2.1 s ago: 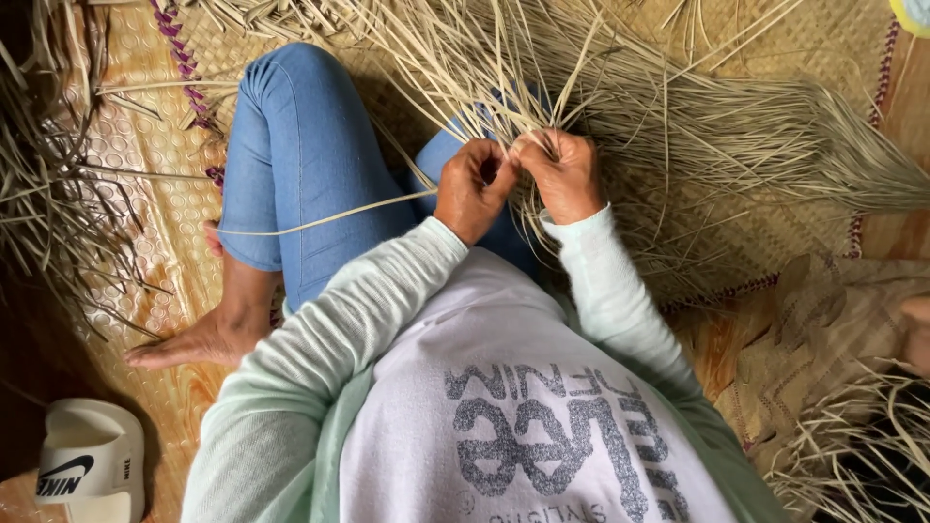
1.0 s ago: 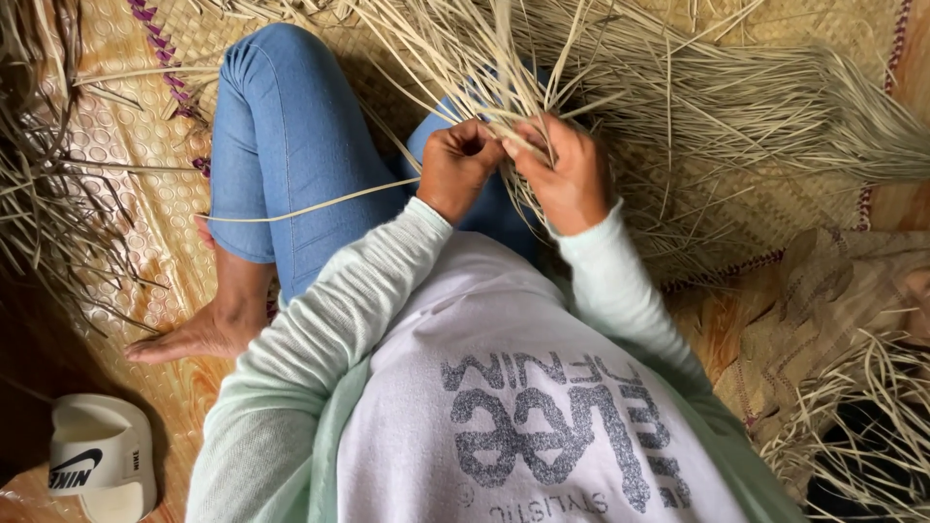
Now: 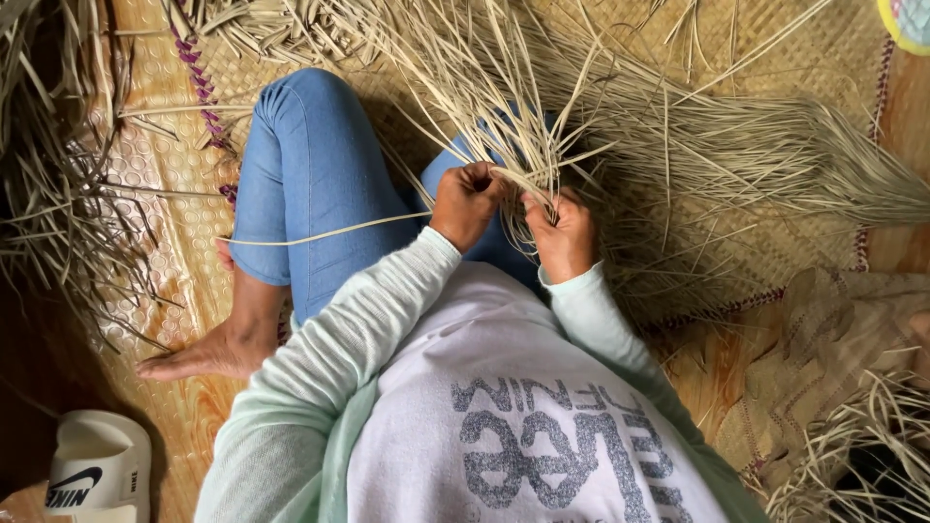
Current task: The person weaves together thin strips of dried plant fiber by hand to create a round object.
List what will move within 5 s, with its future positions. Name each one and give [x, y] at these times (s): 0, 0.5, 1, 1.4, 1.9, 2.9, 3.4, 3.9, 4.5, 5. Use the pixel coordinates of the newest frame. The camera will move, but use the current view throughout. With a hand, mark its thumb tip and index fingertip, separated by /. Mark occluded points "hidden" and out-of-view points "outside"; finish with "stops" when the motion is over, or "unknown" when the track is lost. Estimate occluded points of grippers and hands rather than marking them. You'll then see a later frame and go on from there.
left hand: [506, 180]/[510, 192] [515, 180]/[508, 188] [512, 186]/[507, 193] [513, 177]/[510, 181] [516, 179]/[517, 186] [517, 175]/[509, 179] [520, 173]/[515, 174] [510, 173]/[513, 184] [526, 172]/[521, 178] [518, 171]/[502, 190]
right hand: [527, 198]/[525, 196] [538, 204]/[528, 196] [516, 221]/[518, 247] [510, 198]/[516, 227] [520, 205]/[516, 206] [524, 163]/[525, 161] [517, 169]/[520, 167] [516, 197]/[515, 199] [540, 176]/[538, 159] [540, 173]/[548, 172]

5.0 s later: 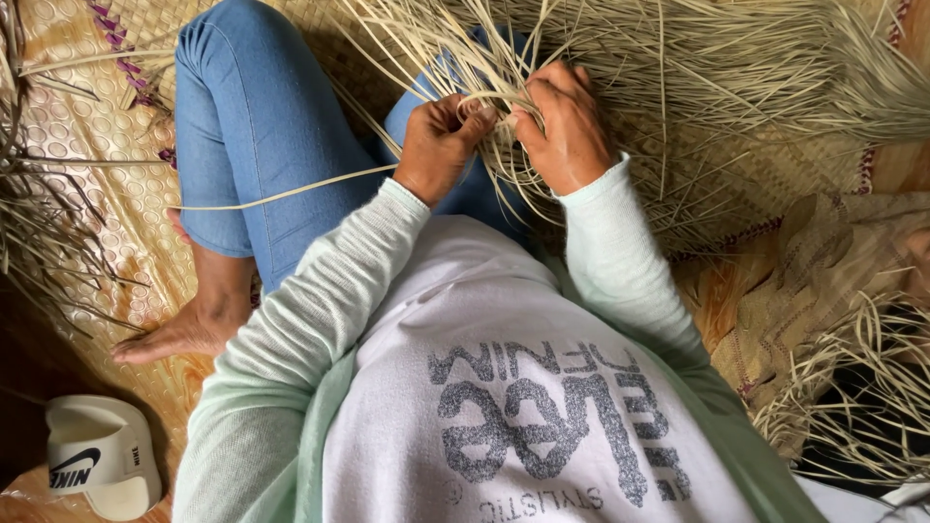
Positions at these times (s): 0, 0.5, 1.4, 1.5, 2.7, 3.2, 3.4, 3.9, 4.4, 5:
round woven fiber piece with loose strands: [501, 96] [498, 96] [495, 105] [495, 106] [505, 109] [508, 103] [503, 100] [504, 102] [508, 115] [510, 115]
left hand: [494, 110]/[476, 134] [491, 110]/[482, 135] [490, 118]/[495, 122] [487, 114]/[497, 122] [484, 126]/[487, 150] [494, 126]/[486, 143] [493, 135]/[488, 142] [497, 128]/[481, 144] [491, 133]/[502, 134] [487, 137]/[496, 138]
right hand: [519, 110]/[528, 109] [512, 111]/[523, 107] [514, 121]/[518, 106] [516, 121]/[520, 105] [502, 147]/[508, 156] [520, 122]/[508, 128] [505, 109]/[501, 118] [494, 118]/[497, 101] [503, 148]/[506, 151] [516, 149]/[513, 163]

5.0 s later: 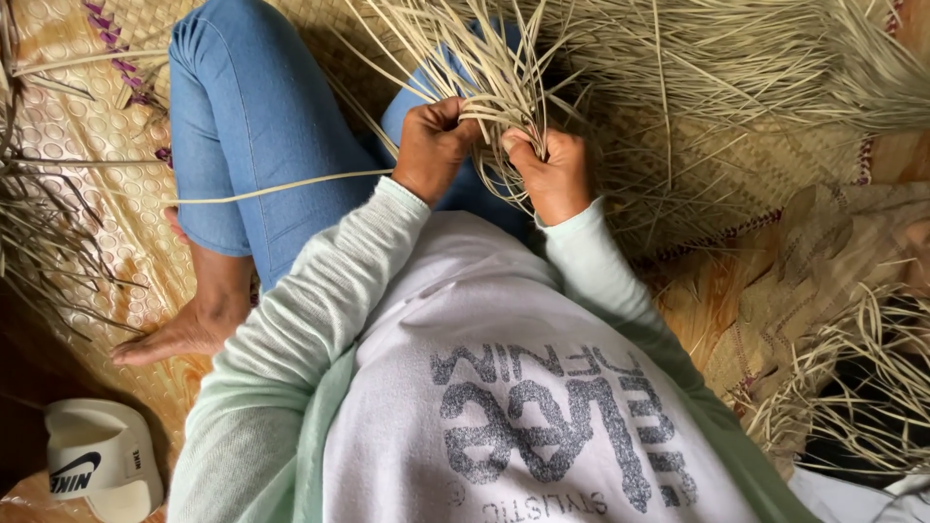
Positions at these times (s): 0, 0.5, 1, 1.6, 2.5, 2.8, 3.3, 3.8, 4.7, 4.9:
round woven fiber piece with loose strands: [503, 105] [500, 91] [488, 84] [494, 92] [498, 102] [506, 105] [513, 93] [505, 101] stops
left hand: [481, 127]/[489, 128] [492, 112]/[489, 126] [501, 116]/[492, 120] [499, 119]/[489, 125] [496, 116]/[495, 116] [493, 120]/[487, 124] [503, 116]/[486, 134] [492, 128]/[484, 132] [493, 132]/[499, 112] [492, 138]/[497, 120]
right hand: [510, 138]/[507, 153] [503, 99]/[498, 101] [492, 98]/[506, 116] [501, 117]/[491, 99] [507, 123]/[513, 119] [495, 134]/[504, 146] [543, 113]/[551, 111] [500, 141]/[520, 153] [516, 141]/[517, 141] [500, 142]/[498, 142]

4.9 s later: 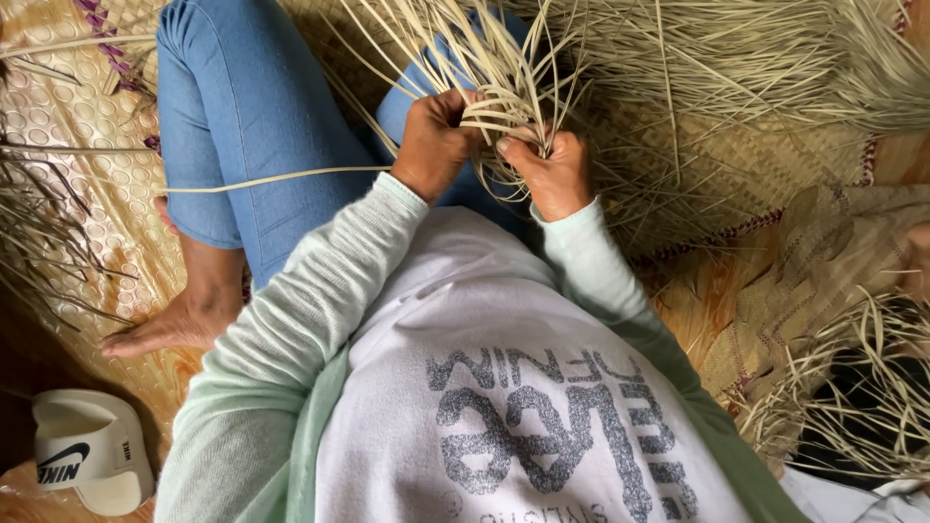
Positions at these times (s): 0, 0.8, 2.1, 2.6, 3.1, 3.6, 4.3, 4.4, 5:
left hand: [494, 137]/[500, 120] [498, 114]/[496, 121] [485, 139]/[499, 138] [478, 116]/[479, 138] [482, 121]/[474, 135] [496, 106]/[490, 124] [494, 108]/[488, 121] [500, 106]/[492, 121] [477, 127]/[477, 130]
right hand: [502, 142]/[500, 142] [522, 111]/[508, 101] [501, 140]/[503, 141] [517, 131]/[518, 134] [497, 143]/[497, 153] [515, 116]/[519, 117] [510, 109]/[515, 114] [515, 109]/[520, 117] [506, 140]/[504, 151]

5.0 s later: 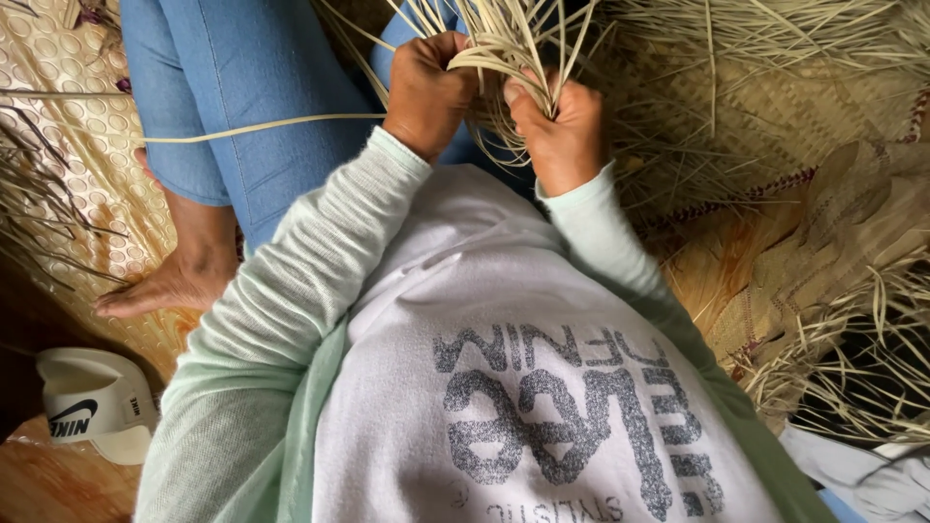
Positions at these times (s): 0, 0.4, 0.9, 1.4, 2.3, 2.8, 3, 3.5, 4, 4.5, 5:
left hand: [479, 72]/[479, 76] [501, 50]/[497, 62] [486, 48]/[492, 59] [502, 44]/[492, 53] [507, 59]/[495, 60] [504, 55]/[498, 77] [494, 63]/[489, 75] [489, 76]/[483, 76] [501, 73]/[506, 70] [473, 82]/[492, 69] [488, 68]/[484, 82]
right hand: [511, 89]/[509, 102] [505, 90]/[508, 97] [502, 18]/[515, 12] [537, 41]/[531, 40] [514, 36]/[534, 50] [490, 32]/[505, 27] [505, 70]/[499, 58] [500, 100]/[504, 98] [526, 86]/[514, 87] [514, 110]/[512, 104] [517, 96]/[519, 93]

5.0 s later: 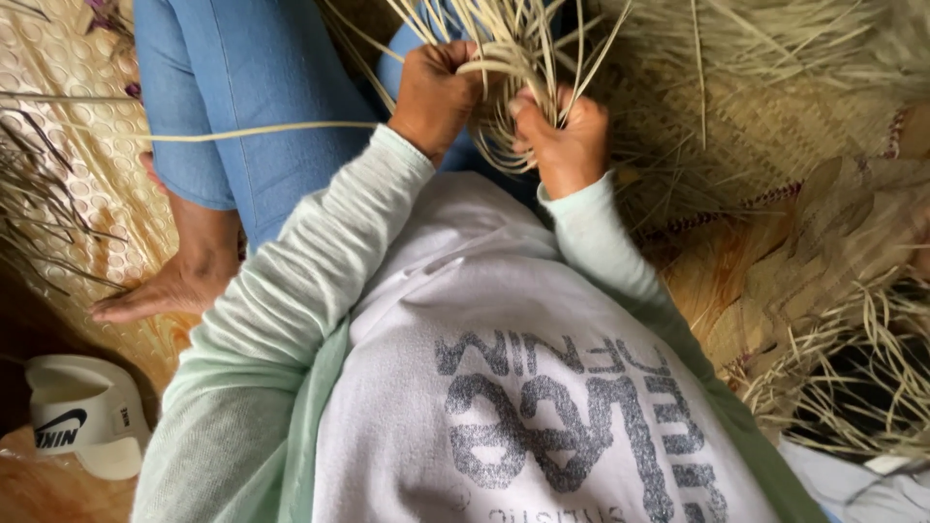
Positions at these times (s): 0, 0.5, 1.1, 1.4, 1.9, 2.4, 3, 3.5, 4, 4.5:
round woven fiber piece with loose strands: [507, 64] [509, 42] [512, 37] [517, 38] [511, 69] [515, 60] [515, 56] [506, 64] [515, 71] [525, 79]
left hand: [490, 76]/[486, 89] [495, 61]/[495, 82] [510, 53]/[509, 60] [512, 57]/[511, 64] [494, 84]/[502, 85] [511, 57]/[512, 74] [515, 58]/[514, 68] [508, 70]/[507, 79] [490, 81]/[493, 102] [502, 91]/[515, 105]
right hand: [518, 103]/[519, 101] [519, 57]/[521, 60] [531, 34]/[551, 48] [523, 37]/[528, 7] [519, 98]/[517, 85] [537, 67]/[536, 52] [538, 63]/[534, 59] [525, 63]/[526, 60] [541, 77]/[546, 69] [535, 92]/[533, 98]

